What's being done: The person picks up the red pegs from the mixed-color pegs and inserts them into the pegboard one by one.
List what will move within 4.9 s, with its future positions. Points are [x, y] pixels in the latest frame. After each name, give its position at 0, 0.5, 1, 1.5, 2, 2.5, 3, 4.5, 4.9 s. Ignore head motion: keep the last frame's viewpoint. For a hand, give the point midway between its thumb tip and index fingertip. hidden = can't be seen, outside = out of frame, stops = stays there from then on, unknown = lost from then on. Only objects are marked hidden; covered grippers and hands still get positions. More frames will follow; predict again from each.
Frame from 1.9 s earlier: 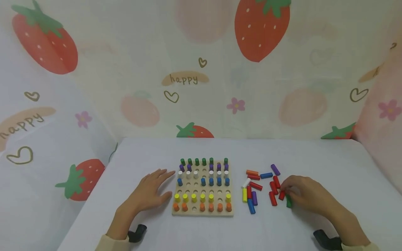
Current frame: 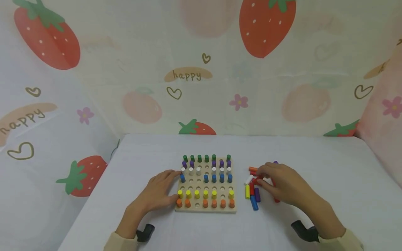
red wooden peg: [254, 181] [235, 179] [220, 181] [209, 182] [199, 183] [190, 182] [182, 183] [182, 187] [182, 187]
right hand: [250, 178] [230, 176] [214, 178] [204, 179] [194, 180] [185, 180] [177, 181] [216, 181] [236, 181]

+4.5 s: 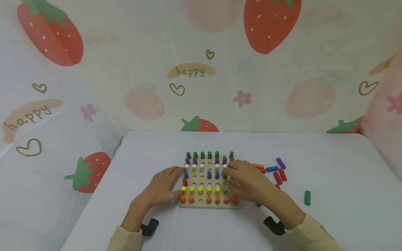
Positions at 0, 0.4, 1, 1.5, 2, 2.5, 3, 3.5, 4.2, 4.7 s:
red wooden peg: hidden hidden [255, 186] [256, 186] [253, 184] [254, 182] [255, 182] [249, 178] [229, 179] [213, 181]
right hand: [219, 178] [239, 177] [249, 181] [252, 181] [251, 182] [252, 181] [251, 179] [243, 176] [224, 176] [208, 178]

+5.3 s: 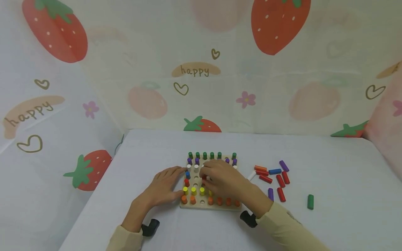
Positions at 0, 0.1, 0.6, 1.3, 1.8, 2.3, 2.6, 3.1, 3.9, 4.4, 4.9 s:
red wooden peg: [204, 181] [203, 181] [195, 180] [194, 182] stops
right hand: [199, 178] [198, 178] [191, 179] [192, 178] [208, 179] [227, 176] [239, 176] [257, 180] [269, 191] [269, 193] [274, 195]

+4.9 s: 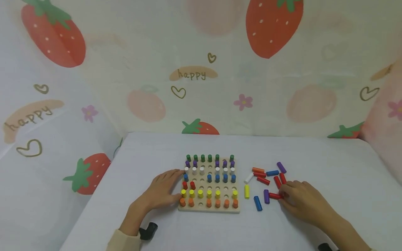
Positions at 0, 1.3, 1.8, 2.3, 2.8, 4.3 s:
red wooden peg: [274, 196] [262, 185] [241, 182] [225, 183] [214, 183] [201, 185]
right hand: [271, 196] [256, 183] [235, 179] [219, 180] [209, 180] [199, 182]

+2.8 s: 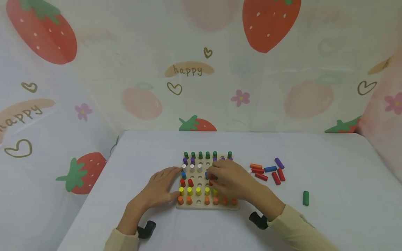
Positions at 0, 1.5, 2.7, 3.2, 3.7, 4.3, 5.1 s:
red wooden peg: [212, 181] [199, 183] stops
right hand: [207, 178] [196, 180] [235, 176] [249, 177] [252, 177] [257, 178] [259, 177]

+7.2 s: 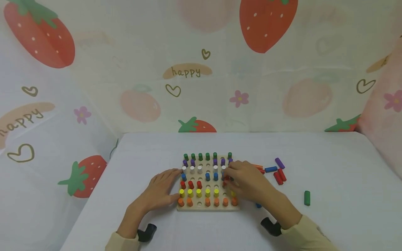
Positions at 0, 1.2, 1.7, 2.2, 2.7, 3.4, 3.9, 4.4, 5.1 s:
red wooden peg: [225, 181] [209, 182] stops
right hand: [220, 178] [203, 180] [204, 181] [216, 178] [239, 175] [265, 174] [270, 177] [271, 181] [270, 177]

